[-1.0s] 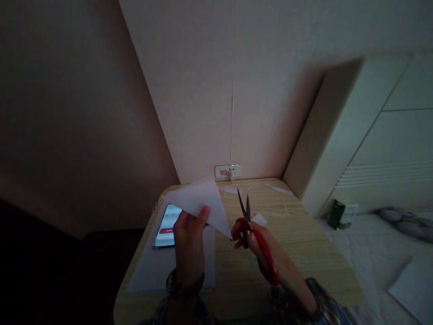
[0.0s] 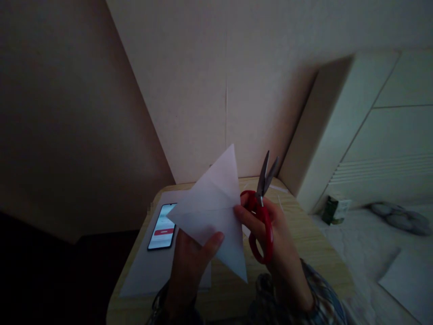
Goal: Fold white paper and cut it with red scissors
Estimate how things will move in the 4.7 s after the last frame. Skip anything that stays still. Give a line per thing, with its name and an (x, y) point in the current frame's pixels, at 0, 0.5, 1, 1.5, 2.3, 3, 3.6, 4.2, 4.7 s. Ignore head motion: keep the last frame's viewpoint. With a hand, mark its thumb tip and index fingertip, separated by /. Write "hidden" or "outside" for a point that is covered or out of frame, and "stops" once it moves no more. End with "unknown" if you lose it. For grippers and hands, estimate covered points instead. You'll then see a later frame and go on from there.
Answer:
folded white paper triangle: (215, 208) (210, 210) (198, 206) (198, 208) (200, 209) (200, 210) (200, 210) (199, 208) (210, 214)
red-handled scissors: (260, 207) (255, 210) (247, 233) (242, 244) (239, 243) (241, 243) (240, 243) (251, 232) (261, 211)
right hand: (231, 207)/(241, 212) (228, 212)/(237, 218) (241, 235)/(231, 247) (237, 250)/(230, 263) (229, 247)/(228, 263) (230, 246)/(235, 265) (230, 247)/(232, 264) (239, 236)/(237, 250) (230, 213)/(236, 217)

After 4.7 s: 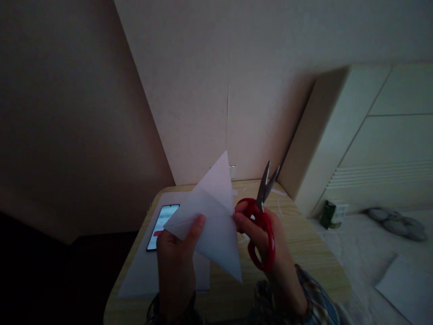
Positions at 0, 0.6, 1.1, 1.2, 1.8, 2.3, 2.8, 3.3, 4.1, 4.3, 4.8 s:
folded white paper triangle: (211, 215) (215, 217) (218, 216) (219, 215) (214, 230) (220, 225) (223, 212) (223, 216) (194, 200) (182, 190) (184, 189)
red-handled scissors: (260, 212) (261, 212) (262, 213) (263, 213) (261, 217) (275, 204) (260, 212) (260, 210) (264, 226) (254, 240) (249, 234)
left hand: (203, 212)/(200, 210) (209, 213)/(205, 213) (211, 215)/(205, 213) (209, 216)/(204, 213) (211, 222)/(211, 206) (214, 217)/(206, 213) (213, 210)/(204, 212) (221, 217)/(216, 210) (187, 201)/(181, 196) (177, 194)/(168, 187) (179, 194)/(170, 184)
right hand: (231, 214)/(237, 217) (234, 213)/(239, 218) (234, 214)/(241, 220) (236, 214)/(242, 219) (244, 217)/(249, 222) (252, 203)/(256, 207) (236, 213)/(243, 220) (236, 210)/(246, 219) (249, 223)/(239, 234) (246, 243)/(234, 255) (222, 240)/(232, 245)

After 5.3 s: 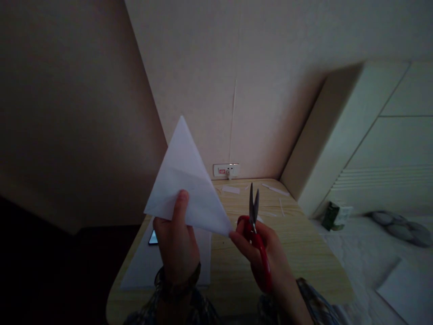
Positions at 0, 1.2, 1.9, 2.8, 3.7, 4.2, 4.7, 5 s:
folded white paper triangle: (186, 184) (201, 197) (206, 198) (213, 203) (215, 209) stops
red-handled scissors: (254, 232) (267, 220) (282, 215) (272, 224) (277, 219) (276, 218) (274, 219) (282, 220)
left hand: (184, 190)/(173, 181) (198, 208)/(195, 198) (211, 211)/(212, 229) (222, 215)/(227, 220) (224, 219)/(228, 227) stops
right hand: (229, 232)/(240, 243) (245, 213)/(250, 228) (259, 210)/(257, 214) (243, 215)/(247, 228) (250, 211)/(250, 221) (251, 211)/(251, 218) (250, 213)/(250, 213) (246, 216)/(259, 213)

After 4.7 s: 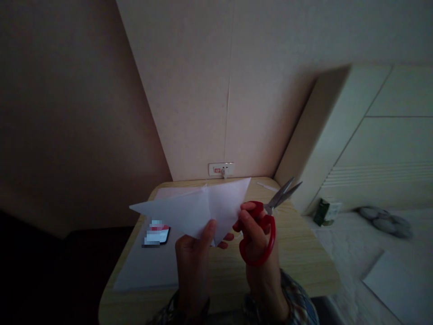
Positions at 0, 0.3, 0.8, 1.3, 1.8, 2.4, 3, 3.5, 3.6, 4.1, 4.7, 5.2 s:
folded white paper triangle: (206, 209) (209, 209) (208, 215) (204, 214) (206, 215) (206, 217) (207, 212) (207, 211) (215, 217) (221, 227) (220, 224) (223, 223)
red-handled scissors: (266, 216) (274, 216) (283, 205) (308, 198) (287, 201) (299, 200) (293, 202) (292, 203) (290, 202) (263, 209) (257, 209) (261, 208)
left hand: (217, 219)/(222, 226) (218, 220)/(223, 226) (220, 223)/(224, 229) (209, 227)/(213, 237) (212, 228)/(216, 241) (211, 231)/(215, 242) (209, 225)/(213, 235) (208, 227)/(210, 234) (212, 230)/(213, 239) (217, 239)/(205, 257) (215, 237)/(204, 254) (203, 228)/(201, 241)
right hand: (244, 210)/(243, 210) (239, 213)/(252, 210) (247, 204)/(262, 201) (274, 193)/(287, 195) (254, 202)/(266, 199) (266, 200)/(279, 199) (261, 205)/(273, 202) (260, 205)/(269, 203) (257, 207)/(266, 204) (235, 220)/(246, 215) (231, 220)/(243, 217) (232, 217)/(245, 215)

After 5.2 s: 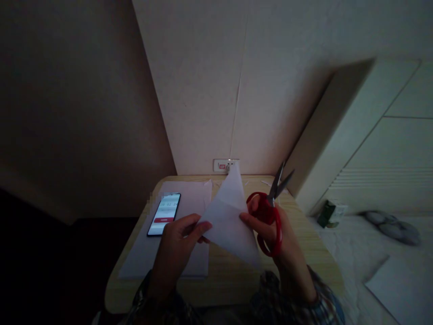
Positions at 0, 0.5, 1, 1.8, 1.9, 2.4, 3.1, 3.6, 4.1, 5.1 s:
folded white paper triangle: (231, 218) (222, 226) (217, 237) (213, 244) (213, 244) (215, 240) (214, 238) (218, 253) (221, 250) (221, 244)
red-handled scissors: (271, 206) (257, 212) (251, 219) (250, 229) (250, 229) (250, 226) (252, 224) (239, 232) (240, 230) (243, 230)
left hand: (210, 222)/(208, 236) (219, 223)/(217, 219) (220, 219)/(217, 220) (201, 203)/(199, 205) (202, 203)/(199, 204) (205, 203)/(204, 209) (210, 201)/(211, 210) (219, 200)/(218, 213) (225, 201)/(222, 214) (226, 200)/(223, 211)
right hand: (240, 214)/(254, 212) (230, 225)/(243, 222) (227, 233)/(238, 230) (229, 240)/(238, 237) (230, 240)/(238, 237) (229, 238)/(238, 236) (258, 243)/(231, 230) (239, 254)/(220, 242) (240, 251)/(228, 245) (246, 249)/(226, 237)

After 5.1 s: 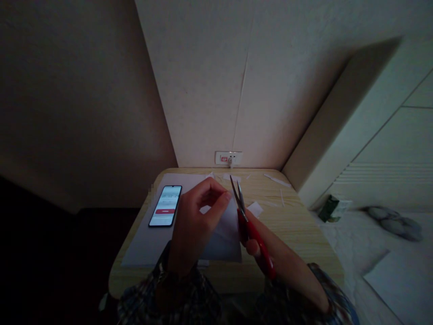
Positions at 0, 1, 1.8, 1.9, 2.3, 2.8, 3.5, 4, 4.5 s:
folded white paper triangle: (224, 237) (225, 241) (228, 235) (230, 236) (237, 232) (233, 235) stops
red-handled scissors: (247, 223) (246, 223) (270, 204) (269, 202) (266, 198) (269, 216) (257, 224) (256, 223) (255, 221)
left hand: (229, 192)/(226, 203) (231, 192)/(228, 204) (232, 193)/(229, 203) (233, 194)/(232, 203) (239, 197)/(239, 205) (233, 190)/(232, 200) stops
right hand: (252, 244)/(228, 230) (247, 244)/(234, 236) (249, 208)/(252, 217) (240, 209)/(249, 211) (238, 206)/(250, 210) (260, 217)/(254, 228) (245, 226)/(244, 243) (243, 223)/(247, 242) (242, 227)/(256, 243)

